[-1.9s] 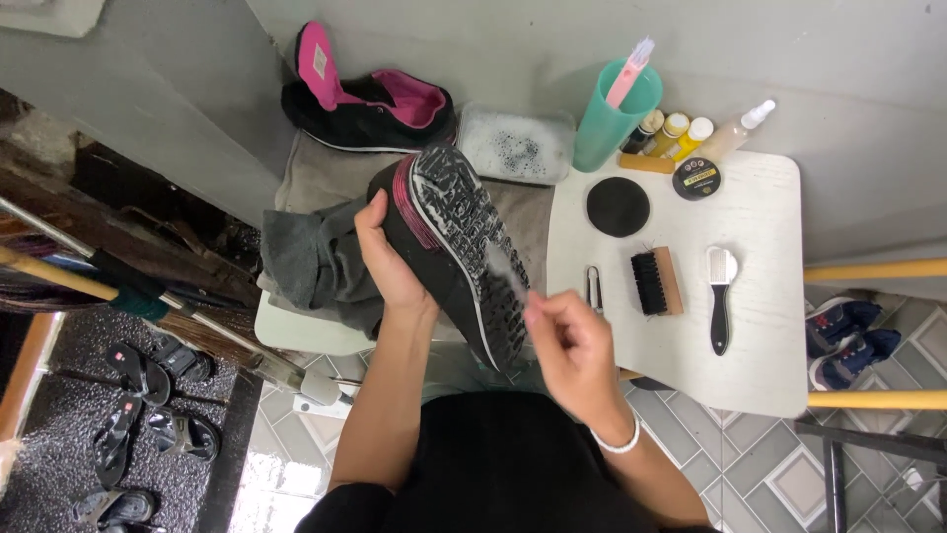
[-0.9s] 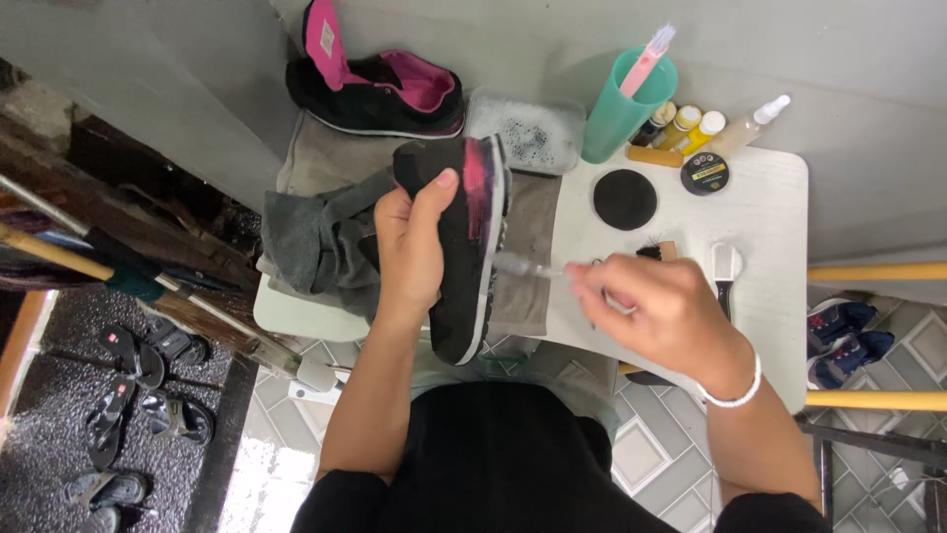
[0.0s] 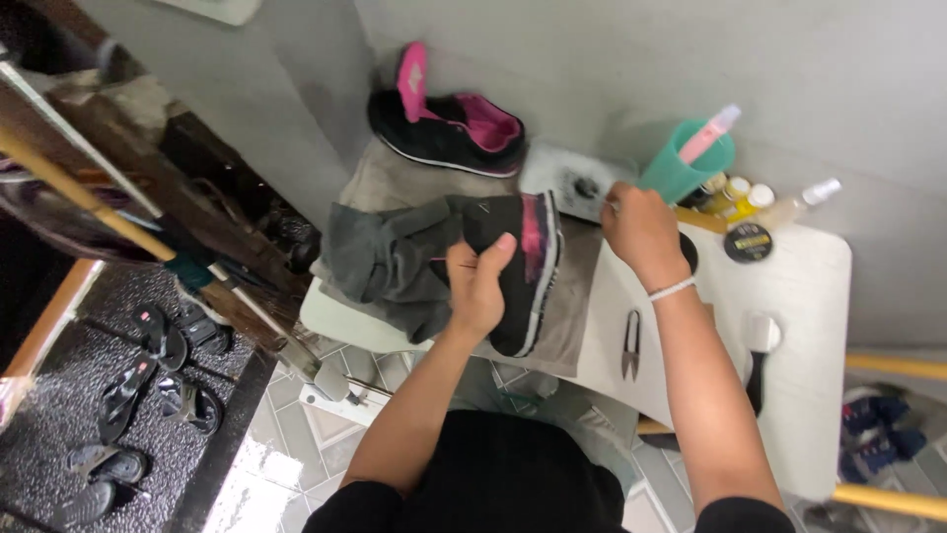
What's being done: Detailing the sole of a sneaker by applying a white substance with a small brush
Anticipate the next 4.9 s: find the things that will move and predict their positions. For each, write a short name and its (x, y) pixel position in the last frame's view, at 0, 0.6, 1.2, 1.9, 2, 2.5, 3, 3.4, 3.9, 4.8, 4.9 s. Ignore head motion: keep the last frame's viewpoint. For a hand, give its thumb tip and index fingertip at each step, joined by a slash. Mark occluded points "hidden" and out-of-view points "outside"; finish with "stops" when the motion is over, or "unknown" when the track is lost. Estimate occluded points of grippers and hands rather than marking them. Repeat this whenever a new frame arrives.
black and pink sneaker with soapy sole: (512, 269) (523, 271) (523, 264) (519, 259) (519, 260) (534, 266) (524, 284) (521, 292) (524, 295) stops
clear toothbrush: (610, 206) (619, 206) (619, 206) (621, 241) (620, 243) (644, 241) (609, 287) (613, 277) (607, 286) (610, 284) (606, 300)
left hand: (506, 234)/(514, 253) (512, 243)/(520, 257) (508, 240)/(522, 258) (507, 229)/(503, 266) (508, 232)/(503, 268) (527, 205)/(518, 257) (526, 217)/(521, 256) (533, 226)/(523, 262) (529, 220)/(525, 253) stops
right hand: (607, 209)/(610, 204) (617, 209)/(619, 203) (614, 210)/(616, 202) (619, 247)/(619, 235) (616, 249)/(619, 238) (641, 243)/(639, 237) (625, 293)/(622, 300) (632, 286)/(632, 302) (627, 294)/(626, 311) (623, 292)/(626, 304) (625, 306)/(628, 319)

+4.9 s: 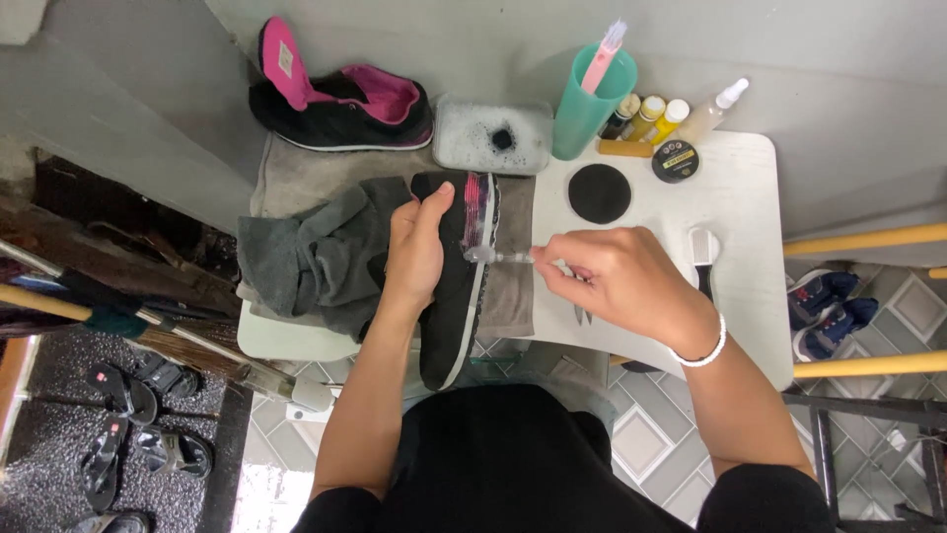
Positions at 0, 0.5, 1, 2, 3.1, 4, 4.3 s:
black and pink sneaker with soapy sole: (456, 275) (459, 276) (459, 266) (454, 260) (452, 262) (431, 239) (434, 241)
clear toothbrush: (530, 259) (549, 232) (536, 265) (530, 293) (529, 305) (509, 307) (512, 285)
left hand: (444, 189)/(434, 237) (446, 192)/(438, 242) (446, 190)/(443, 237) (437, 184)/(435, 235) (435, 192)/(442, 226) (382, 178)/(387, 162) (386, 177)/(378, 161)
right hand: (550, 261)/(555, 274) (561, 240)/(568, 251) (553, 266)/(557, 281) (548, 297)/(551, 311) (547, 305)/(552, 322) (516, 314)/(509, 320) (519, 293)/(510, 304)

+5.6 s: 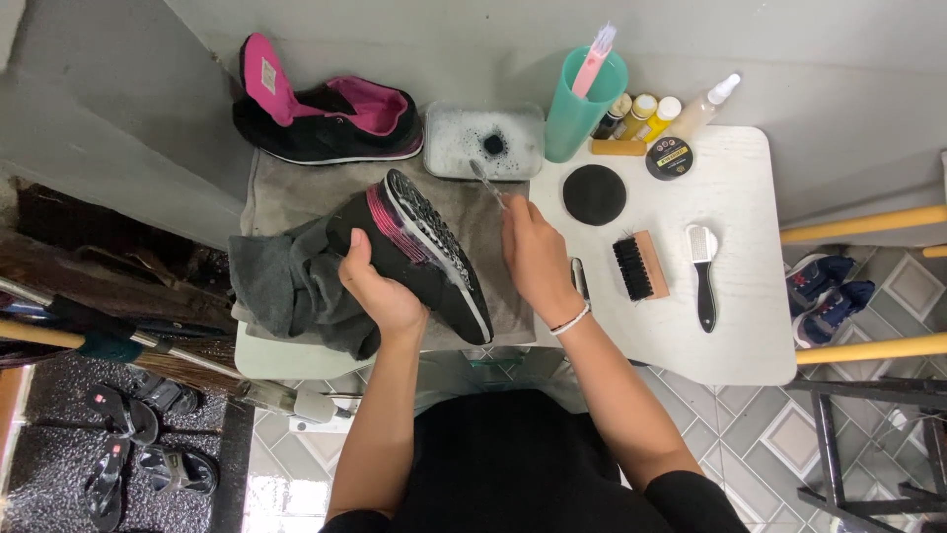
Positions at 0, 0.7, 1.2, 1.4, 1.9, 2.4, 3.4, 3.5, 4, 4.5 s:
black and pink sneaker with soapy sole: (414, 253) (442, 244) (452, 259) (448, 259) (450, 258) (450, 262) (445, 254) (447, 250) (453, 245) (457, 239)
clear toothbrush: (500, 198) (565, 254) (544, 284) (542, 290) (549, 264) (555, 242) (534, 284) (527, 304) (529, 308) (535, 293)
left hand: (370, 227)/(387, 218) (407, 190)/(427, 215) (423, 181)/(439, 226) (421, 184)/(431, 234) (435, 181)/(431, 247) (438, 187)/(440, 247) (422, 177)/(421, 239) (427, 178)/(422, 244) (436, 169)/(433, 233) (439, 161)/(439, 213)
right hand: (508, 217)/(503, 209) (575, 269)/(572, 250) (567, 291)/(570, 304) (566, 293)/(571, 310) (567, 277)/(563, 286) (578, 253)/(577, 268) (551, 286)/(575, 317) (544, 304)/(566, 327) (549, 311)/(562, 332) (553, 304)/(561, 319)

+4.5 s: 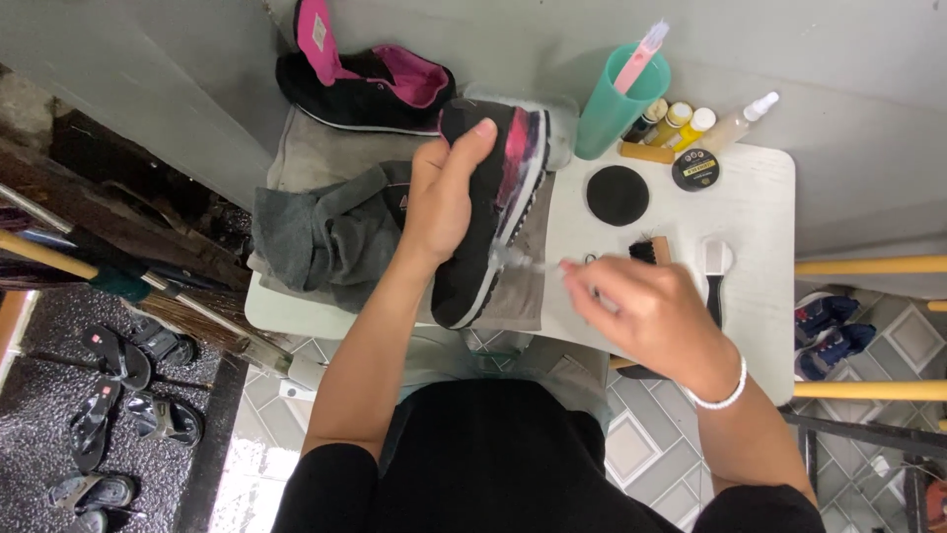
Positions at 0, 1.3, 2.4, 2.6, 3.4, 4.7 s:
clear toothbrush: (556, 268) (559, 261) (565, 237) (563, 239) (560, 236) (563, 230)
left hand: (481, 128)/(473, 180) (500, 122)/(474, 182) (478, 169)/(478, 210) (477, 170)/(482, 208) (477, 157)/(480, 209) (475, 149)/(456, 209)
right hand: (573, 281)/(579, 297) (575, 269)/(576, 284) (585, 247)/(597, 270) (584, 246)/(596, 267) (578, 241)/(581, 256) (581, 235)/(584, 254)

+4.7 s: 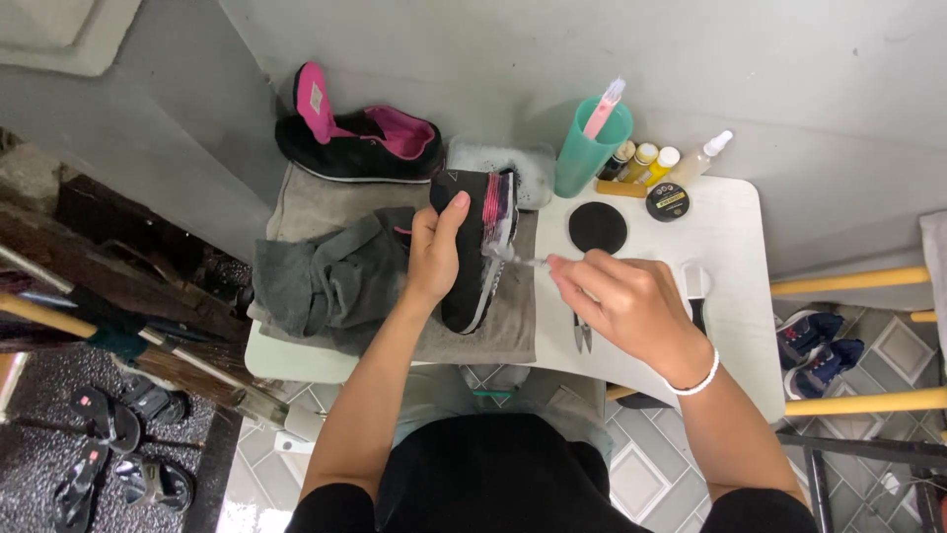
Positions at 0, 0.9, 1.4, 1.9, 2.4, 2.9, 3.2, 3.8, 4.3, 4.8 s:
clear toothbrush: (547, 264) (578, 248) (561, 258) (565, 239) (564, 249) (560, 238) (559, 247) (567, 246) (565, 246) (579, 229)
left hand: (463, 195)/(449, 250) (467, 184)/(456, 244) (471, 196)/(475, 240) (465, 194)/(466, 239) (474, 193)/(465, 244) (472, 189)/(462, 238) (471, 188)/(466, 235) stops
right hand: (564, 267)/(568, 284) (597, 257)/(590, 251) (579, 260)/(579, 273) (582, 247)/(589, 264) (581, 249)/(581, 265) (576, 241)/(575, 256) (577, 248)/(580, 263) (581, 246)/(605, 275) (581, 247)/(599, 273) (600, 240)/(603, 253)

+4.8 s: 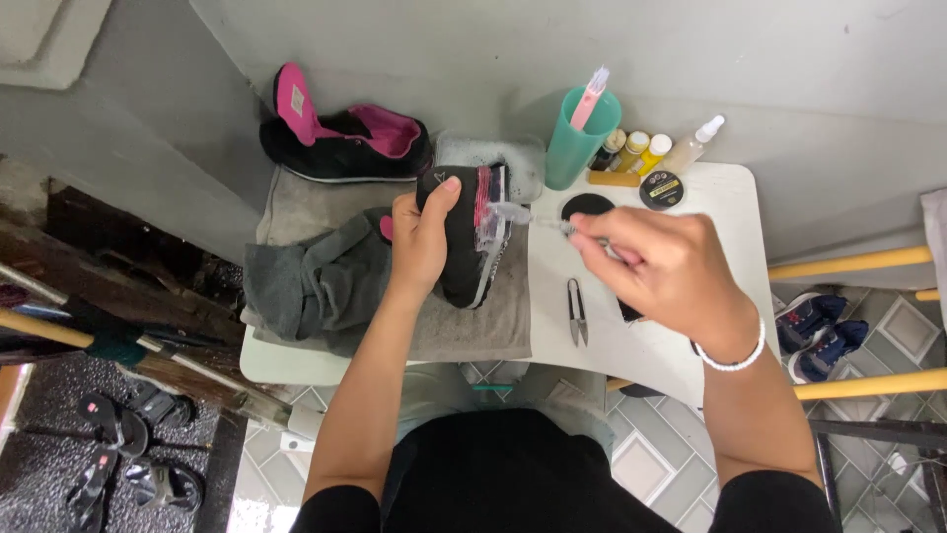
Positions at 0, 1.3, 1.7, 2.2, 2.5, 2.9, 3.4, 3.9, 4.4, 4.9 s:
clear toothbrush: (564, 225) (534, 263) (534, 279) (558, 243) (540, 246) (539, 276) (547, 236) (543, 270) (568, 209) (562, 208)
left hand: (451, 183)/(453, 229) (447, 180)/(456, 220) (449, 182)/(460, 221) (447, 181)/(452, 226) (447, 174)/(452, 219) (457, 171)/(459, 218) (450, 173)/(455, 219) (440, 175)/(446, 215) (449, 194)/(454, 235) (463, 198)/(472, 240)
right hand: (585, 236)/(589, 249) (546, 272)/(557, 281) (547, 285)/(560, 300) (573, 243)/(581, 262) (550, 249)/(577, 276) (550, 280)/(560, 290) (556, 241)/(582, 267) (557, 275)/(556, 282) (586, 215)/(586, 221) (576, 217)/(579, 227)

